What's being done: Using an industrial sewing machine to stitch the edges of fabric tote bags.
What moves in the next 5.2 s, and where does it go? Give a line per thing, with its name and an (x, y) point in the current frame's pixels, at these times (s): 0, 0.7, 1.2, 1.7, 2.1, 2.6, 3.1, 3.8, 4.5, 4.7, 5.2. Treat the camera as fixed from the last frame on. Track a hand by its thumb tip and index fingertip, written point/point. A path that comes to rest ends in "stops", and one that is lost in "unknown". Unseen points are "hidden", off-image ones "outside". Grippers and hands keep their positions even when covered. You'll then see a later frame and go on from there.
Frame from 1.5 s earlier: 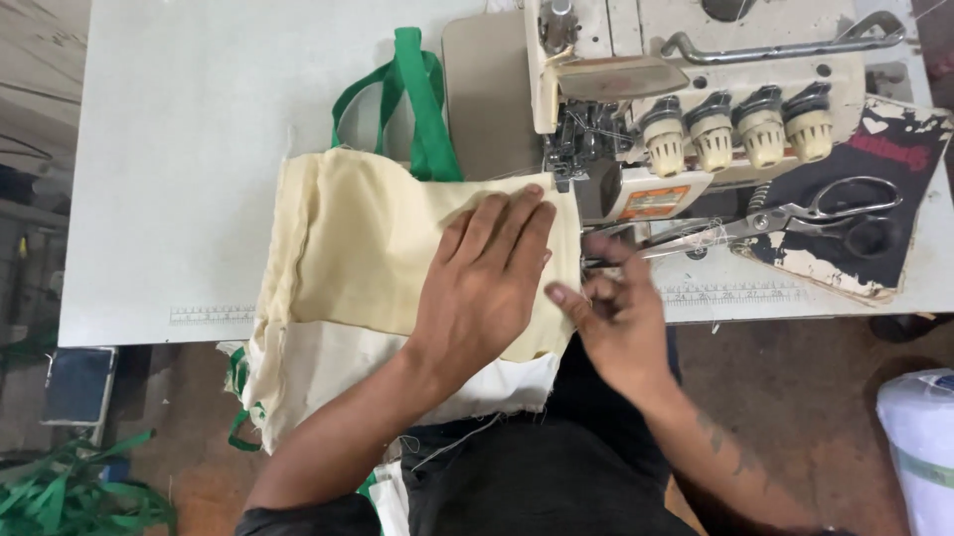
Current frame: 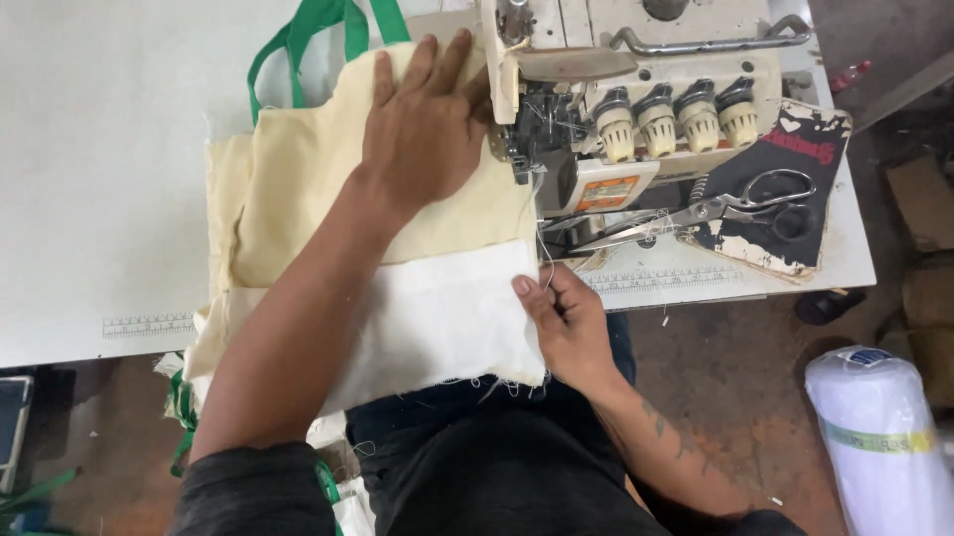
cream and white tote bag with green handles: (380, 231) (379, 189) (362, 152) (352, 145) (348, 144) (343, 109) (300, 101) (308, 218) (147, 260) (189, 351) (321, 443)
large metal scissors: (701, 213) (701, 213) (701, 213) (701, 213) (701, 213) (701, 213) (690, 214) (686, 257) (717, 211) (737, 205) (737, 205)
left hand: (484, 110)/(491, 78) (485, 32)/outside unknown
right hand: (522, 284)/(548, 315) (527, 248)/(558, 280) (513, 213)/(510, 247) (547, 227)/(562, 199) (511, 252)/(523, 202) (615, 243)/(630, 221) (645, 238)/(655, 211) (565, 240)/(597, 217) (679, 237)/(659, 215) (623, 280)/(627, 242) (391, 354)/(459, 351)

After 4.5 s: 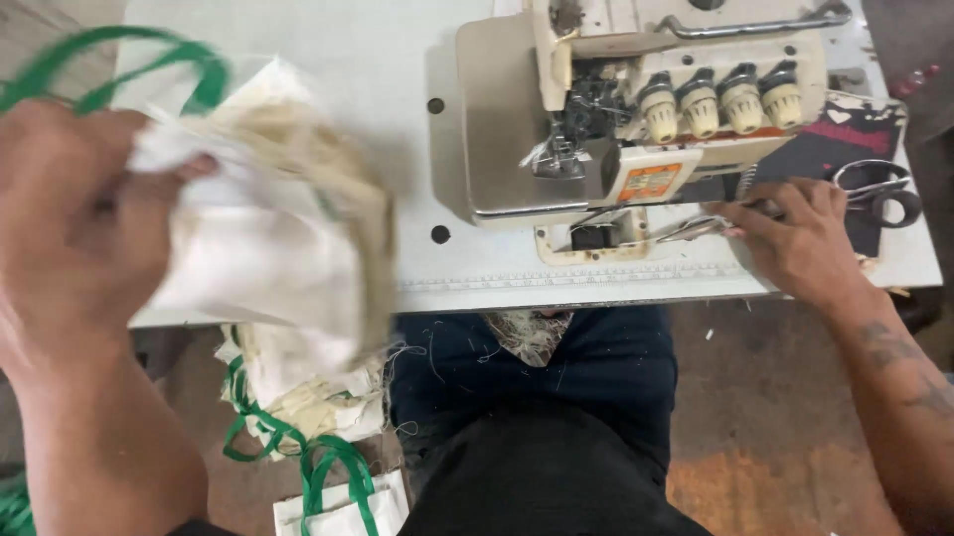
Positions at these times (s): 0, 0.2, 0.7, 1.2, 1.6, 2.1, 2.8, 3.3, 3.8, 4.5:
cream and white tote bag with green handles: (268, 223) (317, 281) (412, 371) (298, 328) (426, 263) (439, 248) (457, 248) stops
large metal scissors: (775, 210) (800, 205) stops
left hand: (191, 131)/(151, 140) (309, 181)/(260, 177) (343, 354)/(353, 201) (235, 175)/(243, 161) (573, 166)/(552, 163) (559, 166)/(547, 155) (553, 185)/(565, 156) (548, 178)/(564, 149) (558, 184)/(557, 135) (555, 145)/(545, 102)
right hand: (735, 234)/(715, 211) (679, 261)/(684, 226) (466, 311)/(525, 313) (345, 291)/(362, 296) (561, 234)/(571, 234) (551, 253)/(575, 176) (571, 235)/(623, 171) (569, 255)/(605, 285) (572, 242)/(598, 275) (572, 226)/(596, 258)

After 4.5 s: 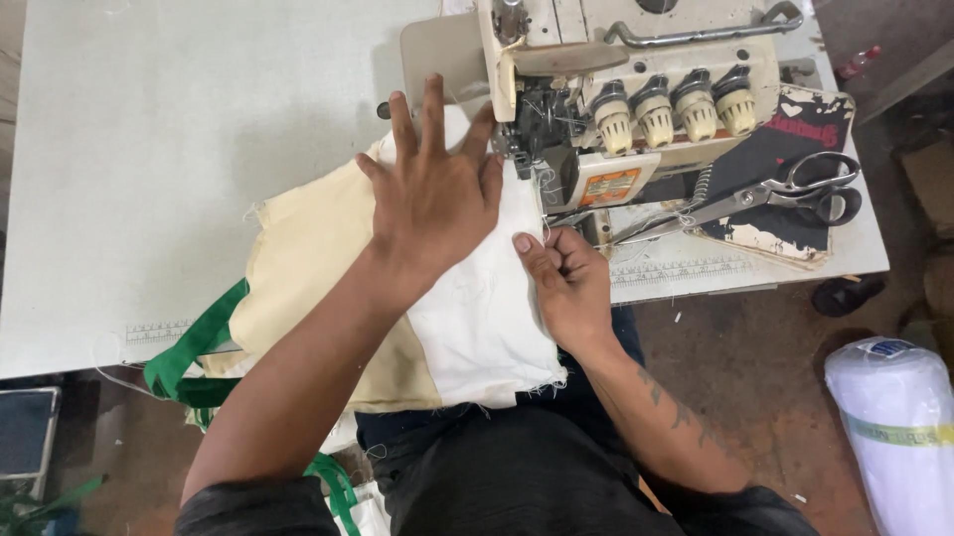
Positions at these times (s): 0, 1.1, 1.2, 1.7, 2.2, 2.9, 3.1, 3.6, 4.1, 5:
cream and white tote bag with green handles: (402, 268) (391, 239) (387, 238) (390, 208) (374, 188) (372, 177) (380, 156) (362, 129) (314, 157) (314, 239)
large metal scissors: (748, 197) (748, 197) (748, 197) (748, 197) (748, 197) (748, 197) (748, 197) (748, 197) (750, 209) (689, 256)
left hand: (497, 157)/(484, 109) (485, 84)/(478, 37) (484, 77)/(477, 29) (474, 30)/outside (484, 177)/(474, 119) (500, 260)/(512, 237) (489, 241)/(507, 217) (476, 204)/(500, 179) (442, 164)/(467, 129) (456, 242)/(427, 172)
right hand: (522, 239)/(548, 272) (526, 247)/(539, 274) (525, 246)/(537, 272) (526, 251)/(544, 283) (529, 259)/(529, 269) (524, 230)/(524, 253) (527, 207)/(529, 251) (595, 219)/(588, 241) (685, 240)/(695, 211) (529, 222)/(583, 216)

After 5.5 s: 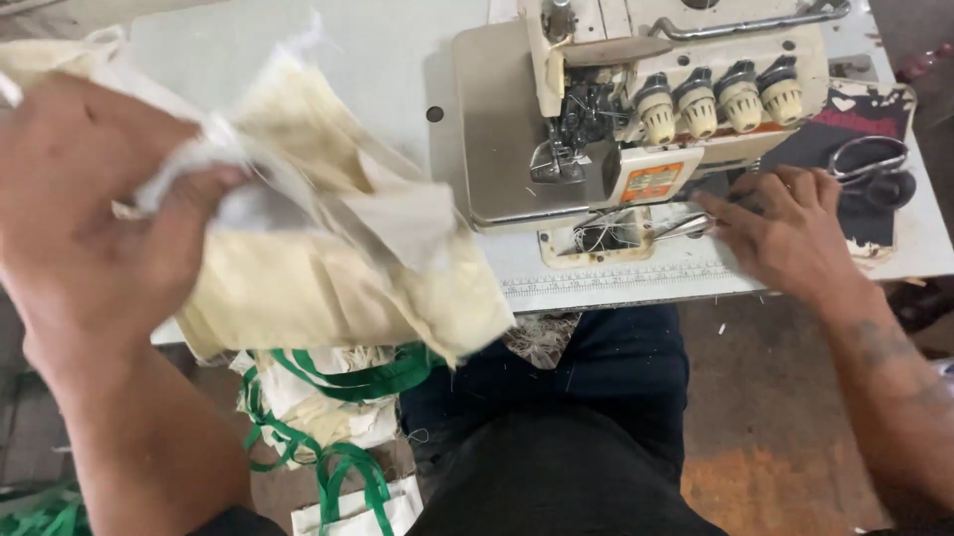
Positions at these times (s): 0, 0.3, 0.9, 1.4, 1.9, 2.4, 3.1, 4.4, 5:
cream and white tote bag with green handles: (313, 223) (402, 408) (355, 392) (376, 404) (367, 266) (405, 273) (423, 266) (429, 261) (428, 251)
left hand: (253, 148)/(221, 165) (455, 292)/(438, 261) (394, 304)/(335, 274) (307, 279)/(322, 269) (535, 173)/(532, 165) (542, 172)/(541, 168) (542, 194)/(567, 175) (551, 192)/(549, 150) (555, 186)/(541, 133)
right hand: (711, 240)/(698, 205) (537, 421)/(524, 283) (452, 300)/(484, 275) (416, 327)/(421, 323) (521, 240)/(511, 255) (535, 266)/(566, 188) (564, 266)/(580, 249) (573, 242)/(593, 275) (566, 241)/(547, 245)

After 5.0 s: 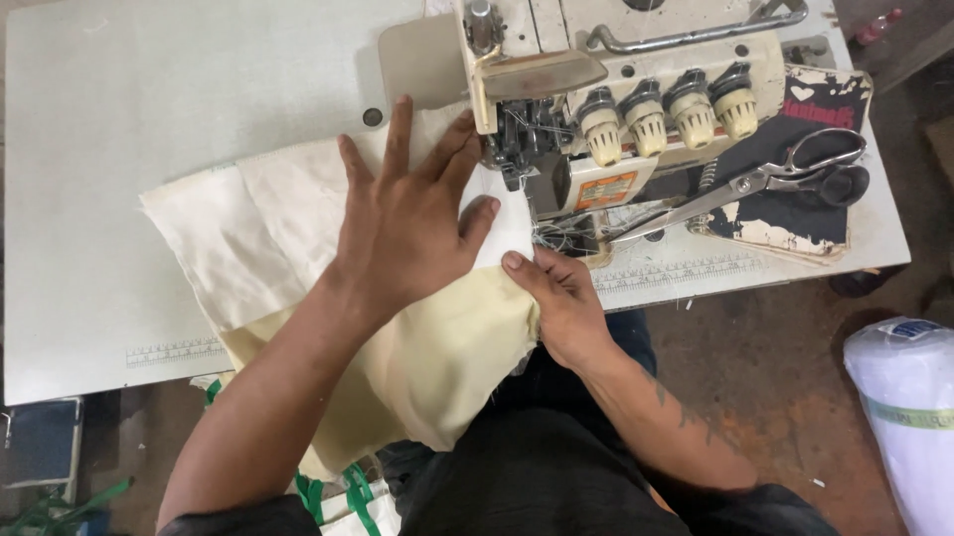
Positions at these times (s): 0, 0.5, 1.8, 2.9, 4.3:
cream and white tote bag with green handles: (358, 283) (353, 267) (355, 171) (288, 158) (222, 240)
left hand: (492, 202)/(474, 141) (486, 163)/(465, 97) (464, 84)/(464, 30) (309, 4)/outside (194, 338)/(200, 323)
right hand: (511, 258)/(493, 261) (512, 250)/(545, 295) (516, 263)/(537, 290) (666, 237)/(680, 203) (545, 384)/(533, 354)

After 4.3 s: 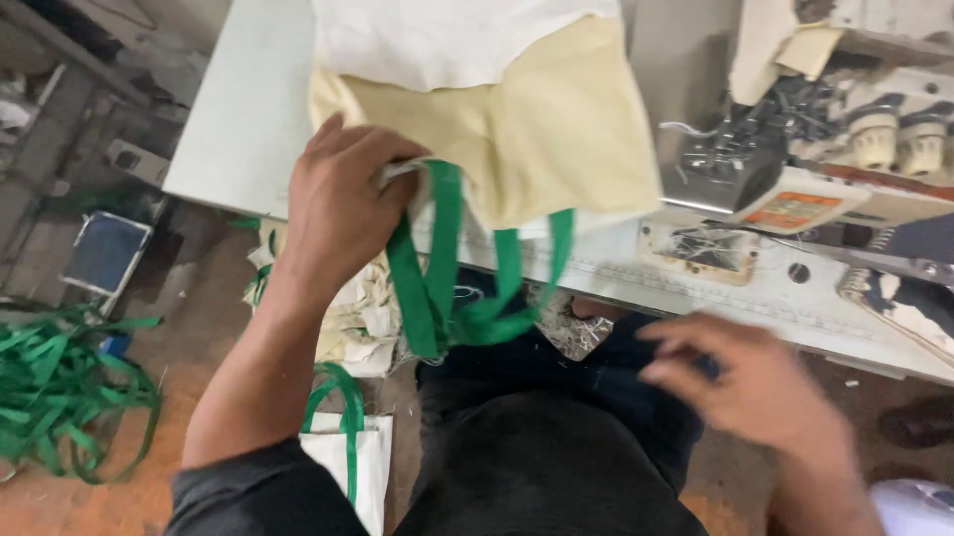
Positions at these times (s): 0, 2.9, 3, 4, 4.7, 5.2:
cream and white tote bag with green handles: (477, 97) (413, 362) (402, 365) (387, 214) (285, 134) (410, 68)
left hand: (409, 173)/(420, 162) (309, 389)/(277, 321) (308, 415)/(271, 346) (391, 250)/(30, 84) outside (216, 126)/(188, 129)
right hand: (664, 354)/(663, 324) (512, 367)/(474, 297) (512, 367)/(474, 297) (495, 179)/(499, 86) (377, 249)/(395, 93) (642, 26)/outside

